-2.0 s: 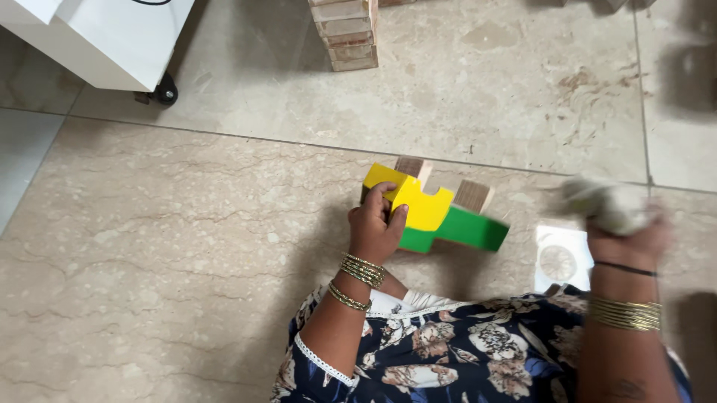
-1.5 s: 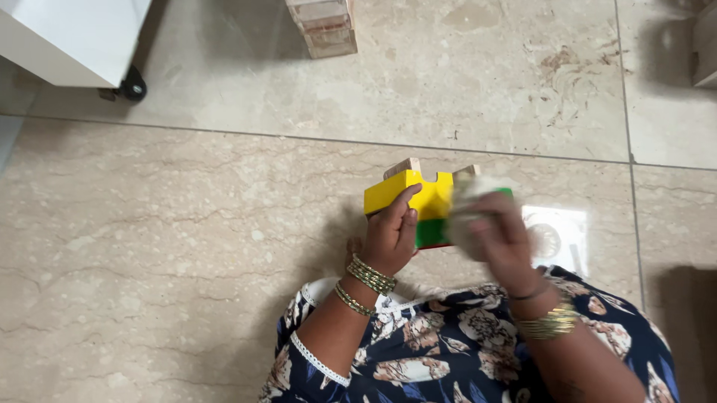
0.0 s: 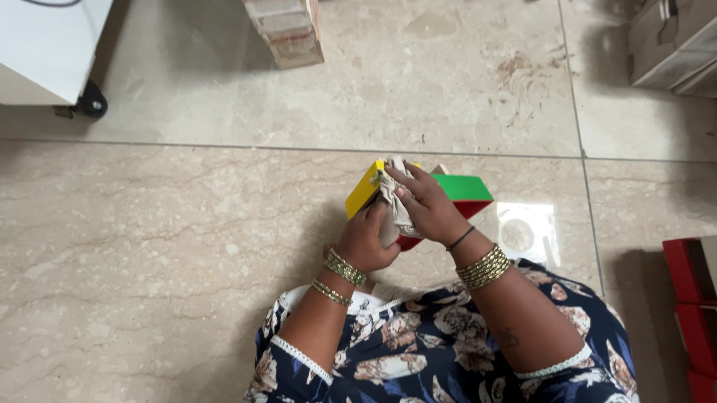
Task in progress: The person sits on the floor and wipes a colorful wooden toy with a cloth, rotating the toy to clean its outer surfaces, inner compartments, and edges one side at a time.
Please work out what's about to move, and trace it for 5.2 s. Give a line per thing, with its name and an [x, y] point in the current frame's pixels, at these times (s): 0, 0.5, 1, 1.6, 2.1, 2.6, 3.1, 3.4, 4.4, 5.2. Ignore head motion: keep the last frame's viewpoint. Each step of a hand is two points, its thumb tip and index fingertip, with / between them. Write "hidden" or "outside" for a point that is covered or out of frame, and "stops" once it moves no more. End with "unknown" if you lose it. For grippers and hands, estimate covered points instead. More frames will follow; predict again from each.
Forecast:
colorful wooden toy truck: [426, 201] [420, 198] [416, 214] [419, 213] [420, 212] [420, 202] [426, 199] [429, 201] [415, 214] [429, 211]
off-white wiping cloth: [398, 195] [494, 203] [453, 199] [453, 202] [439, 198] [420, 193] [408, 260] [406, 218] [463, 197] [417, 221]
left hand: [397, 240]/[388, 192] [386, 222]/[383, 172] [371, 213]/[358, 174] [378, 218]/[366, 175] [386, 222]/[380, 177] [384, 188]/[370, 164] [387, 189]/[376, 166] [386, 194]/[380, 172] [384, 199]/[379, 178] [378, 204]/[382, 188]
right hand: [398, 191]/[389, 167] [495, 183]/[500, 174] [418, 216]/[424, 195] [438, 212]/[450, 203] [415, 233]/[423, 214] [436, 228]/[433, 197] [430, 254]/[417, 227] [403, 253]/[393, 217] [467, 205]/[463, 179] [396, 257]/[390, 232]

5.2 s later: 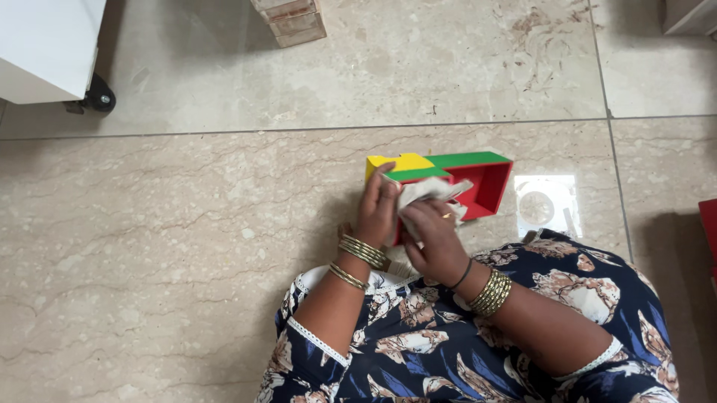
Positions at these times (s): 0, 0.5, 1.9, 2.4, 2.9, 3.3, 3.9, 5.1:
off-white wiping cloth: [431, 196] [441, 184] [447, 182] [453, 181] [459, 180] [463, 179] [472, 188] [413, 180]
left hand: [390, 182]/[394, 165] [379, 166]/[385, 156] [392, 192]/[380, 158] [390, 195]/[378, 159] [389, 196]/[379, 159] [390, 195]/[381, 160] [394, 199]/[391, 160] [396, 187]/[395, 203]
right hand: [412, 234]/[404, 209] [452, 204]/[442, 190] [450, 191]/[445, 172] [434, 198]/[427, 170] [428, 204]/[423, 175] [455, 199]/[462, 181] [445, 200]/[458, 193] [422, 200]/[419, 171]

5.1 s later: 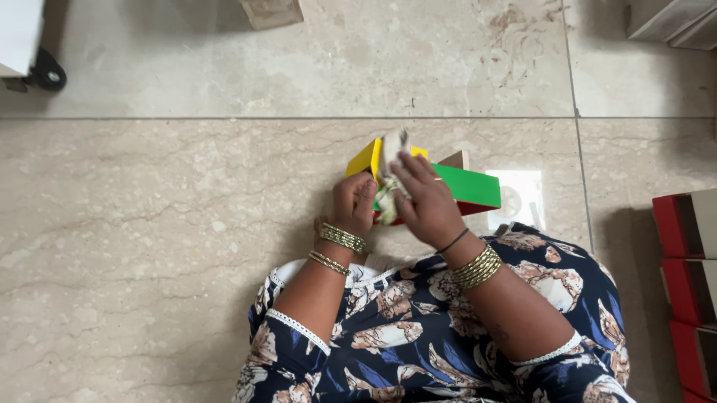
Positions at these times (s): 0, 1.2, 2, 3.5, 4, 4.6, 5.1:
colorful wooden toy truck: [431, 184] [409, 164] [396, 177] [408, 175] [408, 160] [403, 162] [404, 182]
off-white wiping cloth: [391, 174] [479, 152] [456, 161] [599, 191] [623, 225] [662, 281] [472, 189]
left hand: [374, 179]/[373, 196] [369, 193]/[366, 183] [349, 166]/[322, 155] [354, 163]/[341, 140] [358, 167]/[338, 145] [350, 173]/[338, 154] [348, 180]/[334, 147]
right hand: [399, 193]/[397, 164] [468, 154]/[473, 138] [462, 154]/[468, 144] [522, 188]/[515, 186] unknown

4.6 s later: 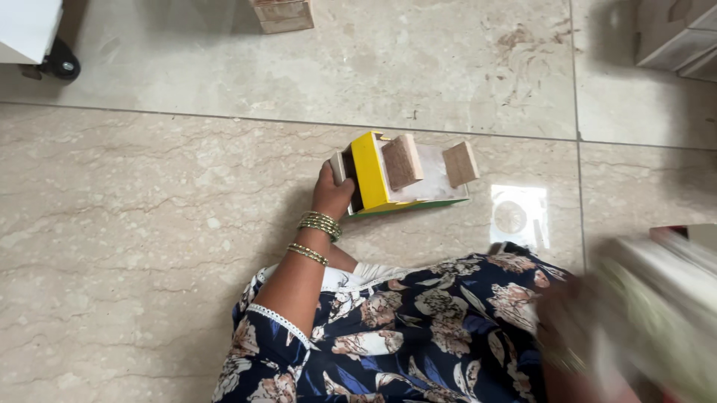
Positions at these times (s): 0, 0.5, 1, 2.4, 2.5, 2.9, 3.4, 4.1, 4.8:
colorful wooden toy truck: [403, 172] [403, 192] [403, 195] [401, 189] [402, 192] [396, 196] [403, 203] [402, 208] [413, 208]
off-white wiping cloth: [650, 313] [468, 204] [422, 220] [410, 208] [427, 180] [427, 182] [425, 188] [419, 202] [414, 221]
left hand: [350, 179]/[340, 159] [347, 186]/[336, 152] [349, 183]/[337, 154] [340, 180]/[333, 153] [343, 181]/[335, 154] [340, 188]/[335, 152] [352, 192]/[351, 154] [347, 197]/[351, 162] [364, 204]/[368, 169]
right hand: [566, 271]/[577, 255] [480, 219]/[488, 188] [415, 242]/[416, 216] [410, 200]/[407, 181] [435, 181]/[426, 164] [428, 198]/[426, 179] [436, 209]/[439, 186] [416, 218]/[423, 194] [435, 238]/[413, 219]

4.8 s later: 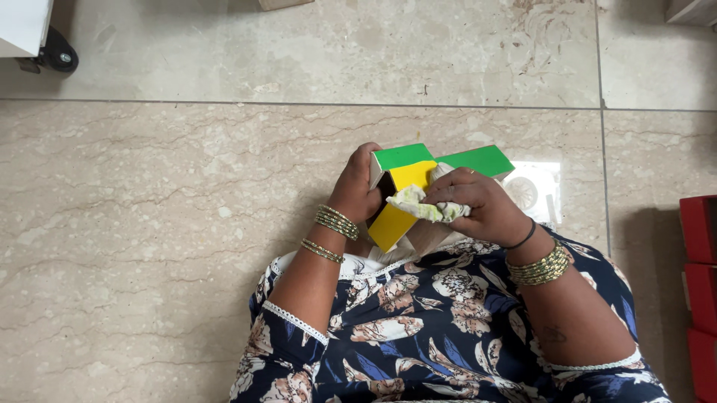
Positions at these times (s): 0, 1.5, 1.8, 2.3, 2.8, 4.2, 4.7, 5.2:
colorful wooden toy truck: [426, 188] [415, 179] [412, 179] [409, 171] [399, 165] stops
off-white wiping cloth: [428, 201] [452, 157] [451, 173] [439, 167] [508, 150] [443, 161] [510, 153] [465, 200]
left hand: [375, 187]/[378, 150] [359, 177]/[349, 146] [352, 169]/[342, 143] [346, 165]/[338, 145] [333, 162]/[327, 143] stops
right hand: [450, 219]/[427, 200] [443, 180]/[464, 137] [451, 196]/[448, 156] [432, 197]/[434, 183] [517, 153]/[521, 144] [446, 196]/[438, 163] [518, 143]/[522, 123] [482, 206]/[470, 202]

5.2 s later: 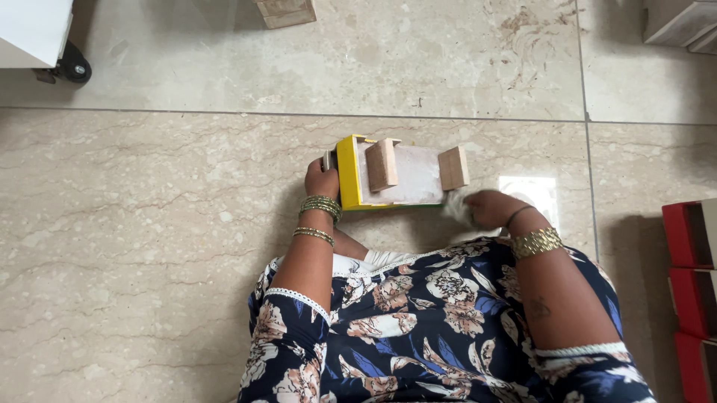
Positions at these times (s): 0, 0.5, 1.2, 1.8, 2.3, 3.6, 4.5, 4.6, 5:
colorful wooden toy truck: [397, 174] [402, 182] [419, 189] [413, 189] [419, 196] [420, 190] [421, 185] [415, 176] [411, 169]
off-white wiping cloth: [459, 209] [393, 222] [417, 187] [387, 235] [429, 206] [458, 252] [420, 237] [415, 233] [427, 222]
left hand: [331, 169]/[329, 154] [338, 168]/[333, 154] [358, 182]/[347, 147] [352, 176]/[344, 153] [357, 186]/[351, 156] [355, 176]/[348, 154] [357, 173]/[351, 151] [351, 172]/[346, 152] [349, 167]/[342, 148]
right hand: [476, 215]/[465, 212] [406, 238]/[400, 227] [405, 222]/[401, 206] [405, 242]/[395, 237] [399, 244]/[400, 225] [487, 242]/[477, 236] [432, 245]/[430, 235] [425, 255]/[424, 241] [404, 258]/[404, 236]

